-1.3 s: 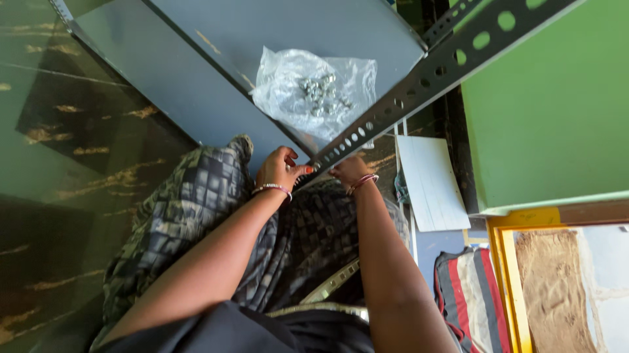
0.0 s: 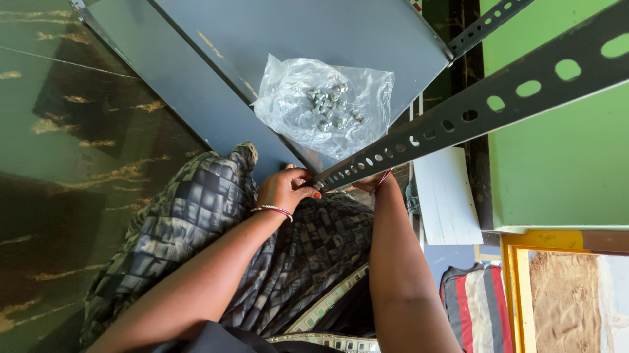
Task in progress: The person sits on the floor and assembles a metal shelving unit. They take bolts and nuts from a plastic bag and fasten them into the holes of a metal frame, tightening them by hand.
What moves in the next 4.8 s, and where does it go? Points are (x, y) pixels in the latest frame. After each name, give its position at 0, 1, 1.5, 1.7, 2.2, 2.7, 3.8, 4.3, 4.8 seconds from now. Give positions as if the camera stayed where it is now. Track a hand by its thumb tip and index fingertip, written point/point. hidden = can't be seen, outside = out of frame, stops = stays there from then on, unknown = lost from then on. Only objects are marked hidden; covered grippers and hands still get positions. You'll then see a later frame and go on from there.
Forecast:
left hand: (318, 190)/(313, 180) (329, 190)/(322, 181) (327, 191)/(316, 182) (328, 191)/(320, 182) (328, 190)/(321, 181) (325, 188)/(323, 181) (322, 203)/(322, 189) (324, 203)/(324, 194) (319, 193)/(315, 177)
right hand: (346, 167)/(344, 162) (339, 168)/(336, 165) (337, 167)/(337, 165) (337, 167)/(337, 165) (337, 167)/(335, 164) (351, 169)/(348, 168) (340, 184)/(338, 179) (339, 184)/(337, 181) (339, 177)/(338, 175)

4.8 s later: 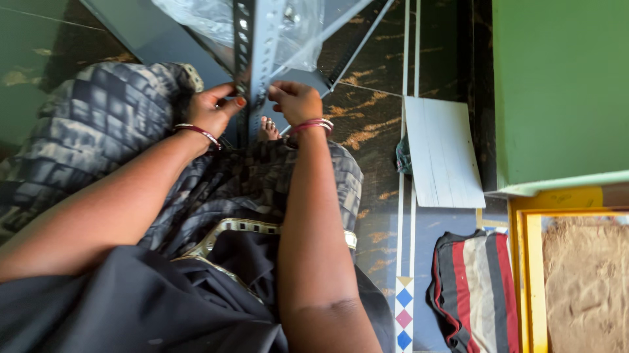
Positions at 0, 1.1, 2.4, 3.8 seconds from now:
small metal bolt: (263, 94) hidden (276, 89) hidden
left hand: (246, 102)/(244, 86) (256, 95)/(256, 86) (224, 77)/(217, 78) (238, 77)/(242, 68)

